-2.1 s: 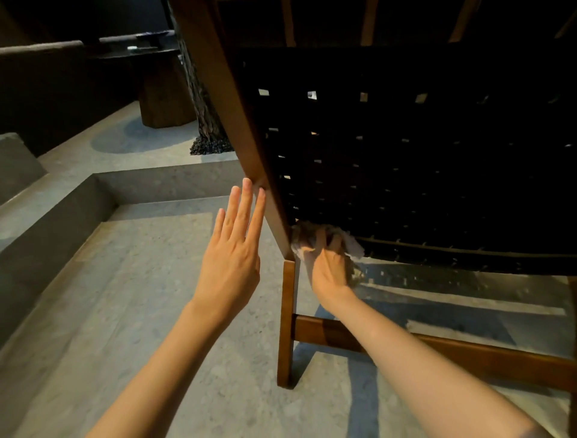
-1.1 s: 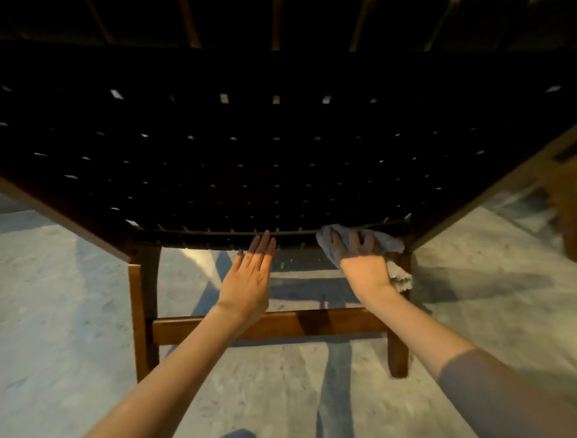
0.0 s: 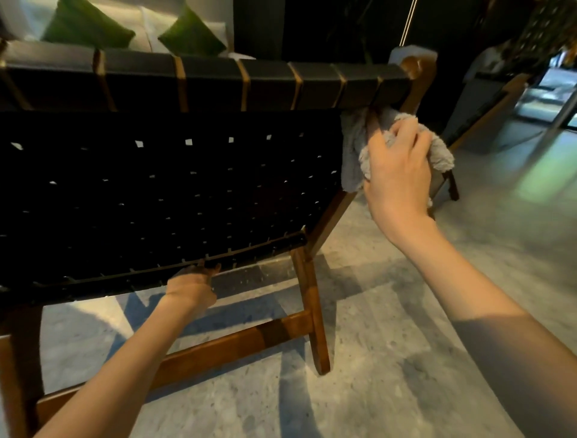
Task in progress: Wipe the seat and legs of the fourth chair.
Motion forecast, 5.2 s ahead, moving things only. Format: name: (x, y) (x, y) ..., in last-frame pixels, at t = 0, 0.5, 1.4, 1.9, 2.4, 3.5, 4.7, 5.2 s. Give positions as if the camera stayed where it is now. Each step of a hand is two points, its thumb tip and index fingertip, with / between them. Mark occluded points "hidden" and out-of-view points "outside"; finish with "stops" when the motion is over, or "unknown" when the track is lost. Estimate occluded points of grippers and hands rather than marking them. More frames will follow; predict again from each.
gray fluffy cleaning cloth: (389, 149) (320, 241) (182, 313) (161, 349) (80, 337) (176, 281) (275, 263) (197, 287)
left hand: (213, 279)/(216, 253) (211, 288)/(220, 252) (114, 333)/(113, 290) (51, 390)/(53, 342) (37, 419)/(43, 366) (144, 371)/(151, 331) (199, 356)/(201, 329) (143, 380)/(146, 350)
right hand: (393, 154)/(384, 138) (320, 253)/(316, 227) (182, 318)/(173, 281) (167, 351)/(146, 320) (103, 350)/(64, 355) (171, 302)/(149, 281) (271, 272)/(281, 250) (187, 292)/(181, 276)

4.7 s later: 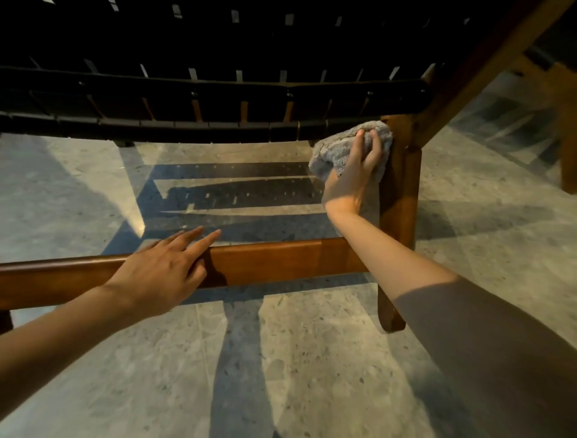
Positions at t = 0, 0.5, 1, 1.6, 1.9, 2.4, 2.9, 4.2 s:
gray fluffy cleaning cloth: (350, 152) (222, 164) (33, 150) outside outside (35, 219) (294, 191) (296, 236)
left hand: (214, 261)/(221, 222) (120, 274)/(132, 231) (28, 271)/(39, 231) outside outside outside/(4, 189) (291, 178)/(274, 157) (301, 198)/(306, 184)
right hand: (340, 166)/(364, 130) (207, 167)/(200, 141) (17, 192)/(21, 172) outside outside (42, 218)/(36, 190) (310, 202)/(317, 178) (305, 242)/(321, 186)

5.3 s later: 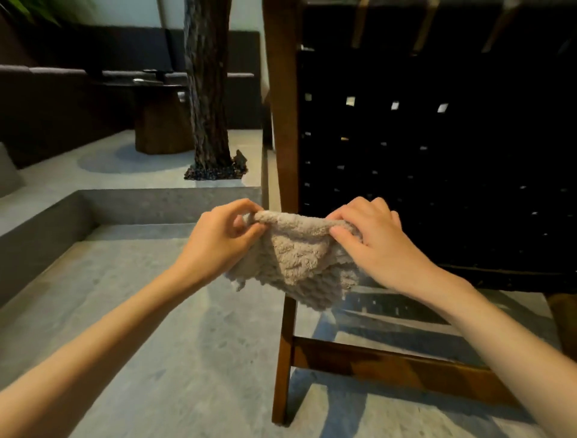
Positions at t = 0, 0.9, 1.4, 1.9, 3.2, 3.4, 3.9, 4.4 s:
gray fluffy cleaning cloth: (296, 255) (283, 43) (277, 131) (286, 237) (296, 286) (295, 294) (293, 336) (293, 324)
left hand: (269, 223)/(269, 217) (295, 10)/outside (281, 116)/(270, 77) (285, 225)/(287, 206) (287, 263)/(287, 278) (286, 272)/(292, 282) (283, 322)/(292, 325) (284, 305)/(294, 309)
right hand: (330, 223)/(322, 222) (319, 58)/(325, 63) (303, 136)/(306, 137) (307, 235)/(302, 237) (309, 265)/(309, 267) (307, 275)/(306, 269) (290, 322)/(288, 317) (294, 306)/(291, 294)

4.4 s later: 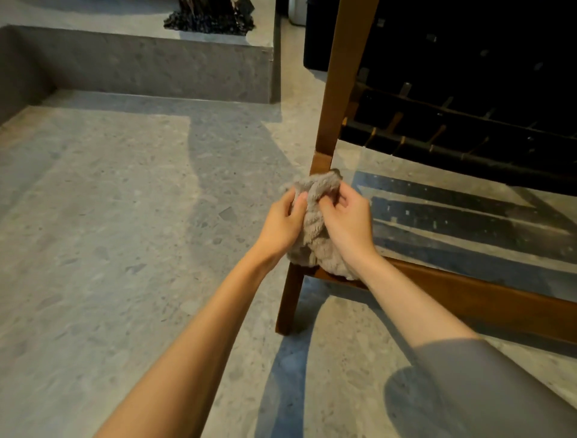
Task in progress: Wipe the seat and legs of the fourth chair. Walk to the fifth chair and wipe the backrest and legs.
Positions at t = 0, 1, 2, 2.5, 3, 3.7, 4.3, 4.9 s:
gray fluffy cleaning cloth: (316, 221) (324, 294) (304, 265) (309, 271) (317, 247) (212, 192) hidden hidden
left hand: (306, 194)/(320, 201) (301, 280)/(292, 281) (307, 283)/(309, 244) (307, 293)/(288, 251) (309, 258)/(306, 222) (197, 212)/(183, 163) unknown
right hand: (319, 197)/(315, 181) (350, 261)/(359, 249) (324, 257)/(319, 223) (317, 267)/(319, 236) (324, 243)/(320, 235) (205, 204)/(215, 178) unknown

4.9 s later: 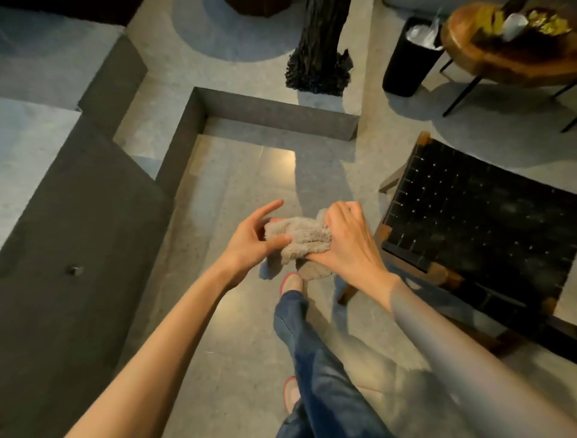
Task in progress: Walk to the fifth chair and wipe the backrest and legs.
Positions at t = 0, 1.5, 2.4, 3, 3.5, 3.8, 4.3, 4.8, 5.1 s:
gray fluffy cleaning cloth: (300, 239) (363, 107) (435, 158) (429, 170) (423, 184) (426, 179) (420, 181) (420, 187) (425, 188)
left hand: (289, 238)/(285, 201) (371, 71)/(383, 75) (439, 128)/(441, 135) (447, 143)/(453, 145) (425, 163)/(444, 163) (434, 158)/(444, 158) (441, 151)/(445, 149) (434, 162)/(442, 157) (435, 177)/(439, 182)
right hand: (299, 253)/(327, 229) (362, 151)/(384, 133) (409, 179)/(414, 181) (433, 196)/(439, 213) (413, 205)/(403, 220) (423, 207)/(421, 212) (408, 217)/(411, 221) (419, 211)/(417, 214) (441, 198)/(439, 199)

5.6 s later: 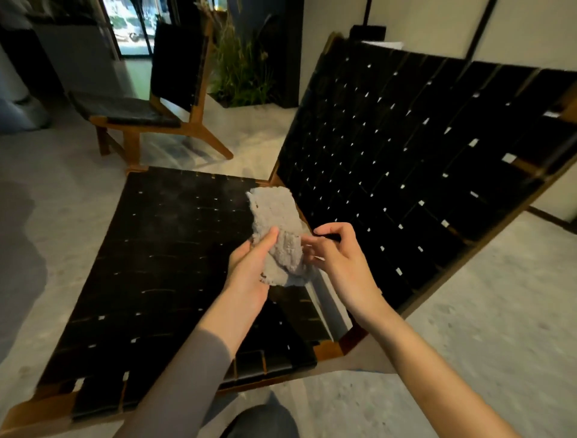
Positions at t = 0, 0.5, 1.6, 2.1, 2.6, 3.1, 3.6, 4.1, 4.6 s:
gray fluffy cleaning cloth: (279, 235) (449, 95) (511, 89) (423, 171) (477, 88) (371, 182) (453, 78) (496, 126) (385, 247)
left hand: (280, 231)/(279, 228) (452, 92)/(436, 72) (543, 90)/(537, 46) (440, 184)/(427, 169) (507, 76)/(490, 33) (380, 180)/(365, 156) (487, 53)/(460, 32) (531, 150)/(549, 98) (398, 274)/(411, 234)
right hand: (316, 233)/(313, 229) (513, 151)/(503, 130) outside outside outside outside outside outside (477, 216)/(527, 192)

